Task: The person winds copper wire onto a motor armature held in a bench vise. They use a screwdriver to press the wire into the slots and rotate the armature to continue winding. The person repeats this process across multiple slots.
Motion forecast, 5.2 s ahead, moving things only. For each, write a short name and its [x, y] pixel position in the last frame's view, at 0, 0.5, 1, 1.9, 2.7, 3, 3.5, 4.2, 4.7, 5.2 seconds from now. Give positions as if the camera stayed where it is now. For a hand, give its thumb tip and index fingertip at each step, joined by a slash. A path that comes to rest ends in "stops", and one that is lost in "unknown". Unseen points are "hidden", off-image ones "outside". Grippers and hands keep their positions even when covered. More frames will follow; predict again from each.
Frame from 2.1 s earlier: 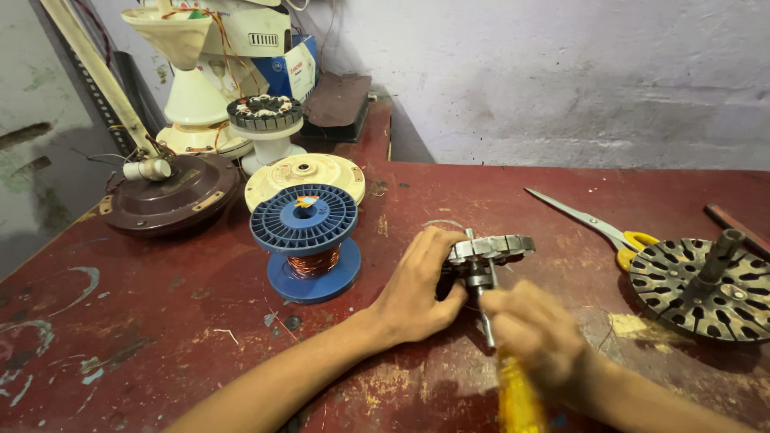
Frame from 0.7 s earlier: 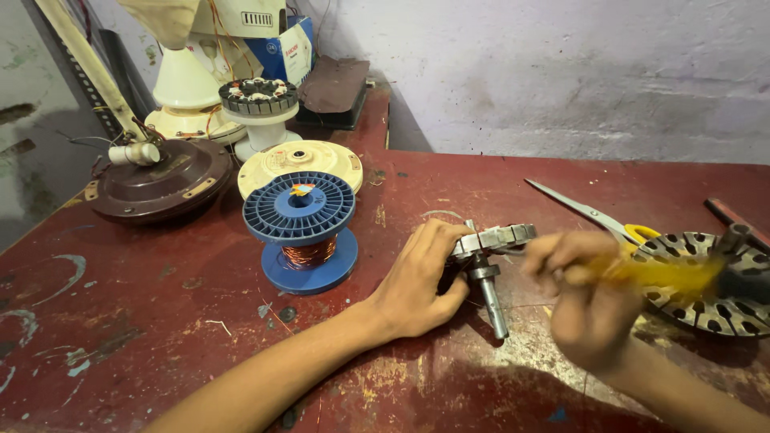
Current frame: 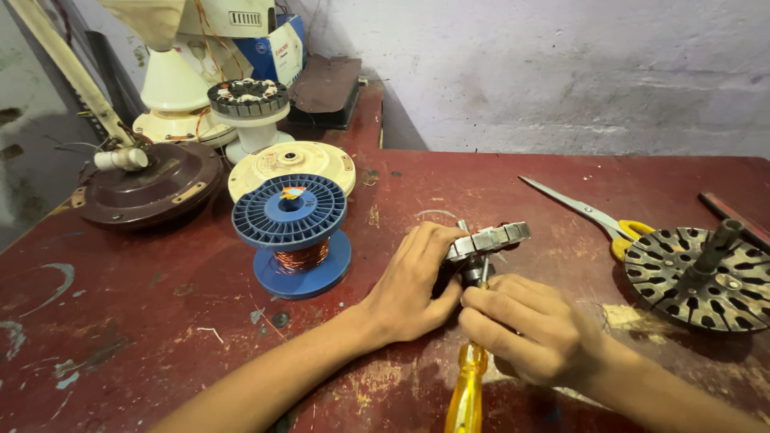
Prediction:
yellow screwdriver with black tape: [472, 361] [615, 297] [614, 279] [614, 275] [601, 306] [558, 116] [477, 109] [512, 100] [506, 115] [516, 136]
silver motor armature with shaft: [480, 249] [478, 254] [468, 259] [462, 258] [467, 258] stops
left hand: [455, 281]/[464, 236] [453, 285]/[463, 240] [443, 285]/[454, 241] [435, 282]/[445, 240] [443, 280]/[451, 240] [444, 279]/[449, 243] [445, 280]/[445, 229] [474, 267]/[464, 242] [470, 270]/[463, 240] [467, 272]/[462, 238]
right hand: [485, 324]/[485, 313] [540, 270]/[536, 265] [521, 266]/[517, 257] [500, 257]/[502, 245] [511, 261]/[513, 259] [499, 185]/[498, 188] [465, 190]/[462, 189] [483, 176]/[479, 177] [478, 194]/[474, 196] [476, 216]/[485, 212]

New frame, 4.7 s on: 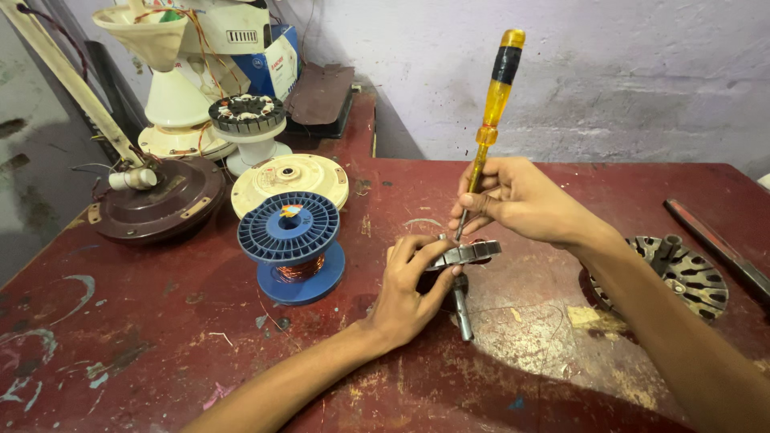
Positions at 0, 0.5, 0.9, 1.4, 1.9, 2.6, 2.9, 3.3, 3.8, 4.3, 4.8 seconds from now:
yellow screwdriver with black tape: [488, 127] [497, 149] [459, 179] [506, 174] [420, 212] [528, 187] [513, 185] [387, 230] [431, 249] [495, 188] [482, 232]
silver motor armature with shaft: [460, 259] [459, 259] [450, 260] [450, 261] [444, 264] [451, 263] [450, 263] [442, 264] [459, 281] [456, 259] [454, 258]
left hand: [456, 272]/[450, 244] [454, 274]/[449, 242] [455, 274]/[443, 243] [454, 267]/[436, 252] [456, 268]/[435, 255] [453, 270]/[430, 258] [451, 270]/[427, 259] [452, 272]/[433, 256] [454, 276]/[440, 255] [457, 265]/[435, 256] [453, 267]/[432, 257]
right hand: [463, 201]/[460, 202] [461, 222]/[469, 219] [460, 234]/[459, 228] [458, 240]/[469, 229] [446, 245]/[440, 233] [466, 249]/[478, 241] [462, 247]/[461, 239] [449, 252]/[429, 236] [453, 244]/[435, 234] [532, 220]/[528, 214] [534, 255]/[527, 244]

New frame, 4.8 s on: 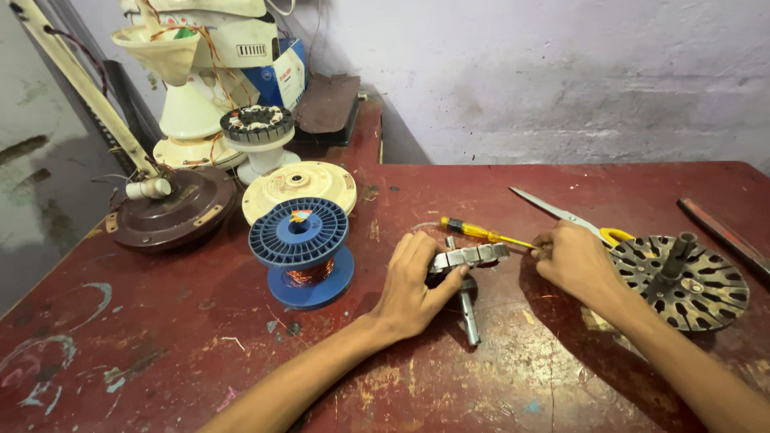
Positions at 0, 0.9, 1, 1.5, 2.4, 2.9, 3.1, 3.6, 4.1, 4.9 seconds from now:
thin copper wire strand: hidden [497, 286] [493, 277] [498, 261] hidden hidden hidden [436, 335] [440, 337] hidden
left hand: [463, 271]/[441, 261] [441, 289]/[447, 250] [442, 289]/[451, 244] [455, 301]/[477, 272] [457, 294]/[467, 243] [457, 273]/[460, 251] [464, 280]/[458, 249] [464, 282]/[456, 247] [453, 282]/[453, 249] [438, 298]/[449, 249]
right hand: [545, 259]/[538, 248] [517, 283]/[516, 308] [529, 264]/[505, 281] [528, 242]/[488, 230] [469, 290]/[474, 290] [458, 335]/[470, 334] [472, 354]/[467, 343] [447, 402]/[448, 389] [425, 414]/[461, 405] [449, 325]/[468, 335]

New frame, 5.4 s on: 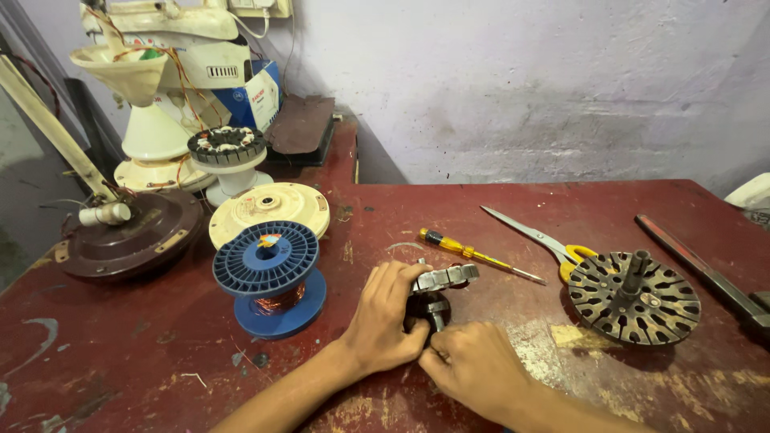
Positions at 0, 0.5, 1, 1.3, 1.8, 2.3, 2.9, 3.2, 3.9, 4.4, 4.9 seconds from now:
thin copper wire strand: hidden hidden hidden hidden hidden hidden [460, 303] [467, 302] [489, 269] [483, 270] [476, 284]
left hand: [416, 318]/[424, 266] [419, 320]/[424, 267] [419, 323]/[426, 269] [421, 323]/[427, 270] [421, 322]/[429, 270] [416, 322]/[428, 269] [419, 315]/[433, 268] [421, 316]/[433, 268] [441, 321]/[460, 290] [452, 323]/[449, 302] [446, 324]/[470, 289]
right hand: [427, 353]/[443, 356] [430, 352]/[449, 358] [434, 355]/[455, 362] [434, 357]/[457, 361] [436, 363]/[457, 370] [440, 342]/[465, 360] [486, 279]/[482, 304] [491, 280]/[491, 284] [510, 242]/[499, 258] [513, 242]/[473, 243] [482, 280]/[478, 229]

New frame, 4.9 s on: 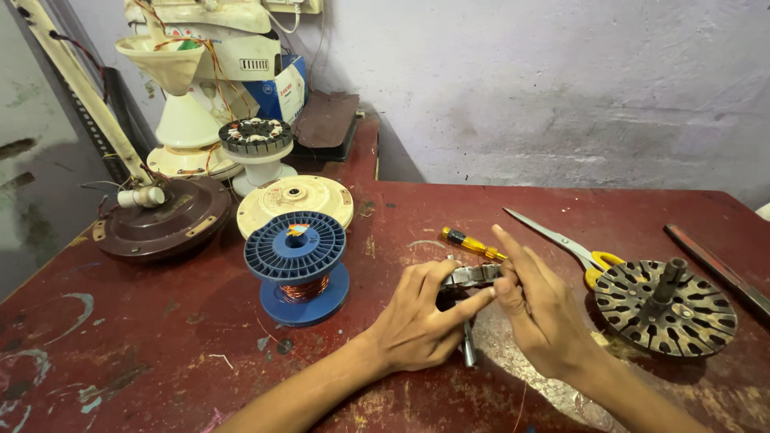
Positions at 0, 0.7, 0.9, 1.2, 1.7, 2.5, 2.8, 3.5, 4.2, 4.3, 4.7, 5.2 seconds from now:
thin copper wire strand: [496, 286] [505, 272] hidden hidden hidden hidden hidden [441, 367] [436, 362] [435, 361] [432, 358] [422, 371]
left hand: [462, 325]/[489, 290] [453, 328]/[482, 285] [450, 318]/[478, 277] [451, 305]/[460, 262] [445, 303]/[456, 262] [447, 295]/[454, 267] [454, 299]/[454, 267] [454, 300]/[453, 266] [439, 312]/[448, 266] [441, 308]/[447, 267] [434, 314]/[445, 267] [435, 321]/[438, 270]
right hand: [502, 282]/[500, 231] [521, 258]/[520, 243] [487, 284]/[482, 265] [475, 301]/[467, 277] [466, 312]/[460, 294] [456, 335]/[454, 325] [452, 350]/[453, 347] [449, 407]/[437, 405] [444, 379]/[423, 347] [458, 342]/[449, 305] [441, 361]/[461, 368] [439, 389]/[462, 389]

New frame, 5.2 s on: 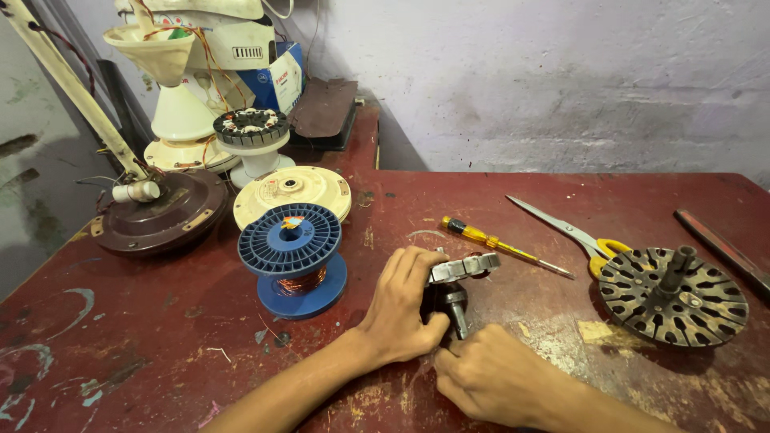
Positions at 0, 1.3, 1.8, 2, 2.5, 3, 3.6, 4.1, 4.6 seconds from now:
yellow screwdriver with black tape: [496, 244] [498, 242] [687, 223] [652, 309] [613, 335] [590, 366] [551, 319] [586, 320] [594, 323]
silver motor armature with shaft: [455, 275] [463, 273] stops
thin copper wire strand: [423, 361] [386, 392] [386, 392] [386, 392] hidden hidden hidden hidden hidden
left hand: [437, 311]/[439, 260] [436, 311]/[449, 257] [469, 294]/[455, 256] [469, 288]/[454, 257] [460, 284]/[447, 258] [463, 284]/[450, 257] [468, 284]/[461, 252] stops
right hand: [442, 378]/[465, 378] [541, 264]/[528, 255] [592, 222]/[595, 226] [552, 283]/[559, 278] [506, 306]/[519, 296] [494, 304]/[502, 301] [481, 282]/[484, 278] [485, 281]/[485, 276] [493, 286]/[495, 283]

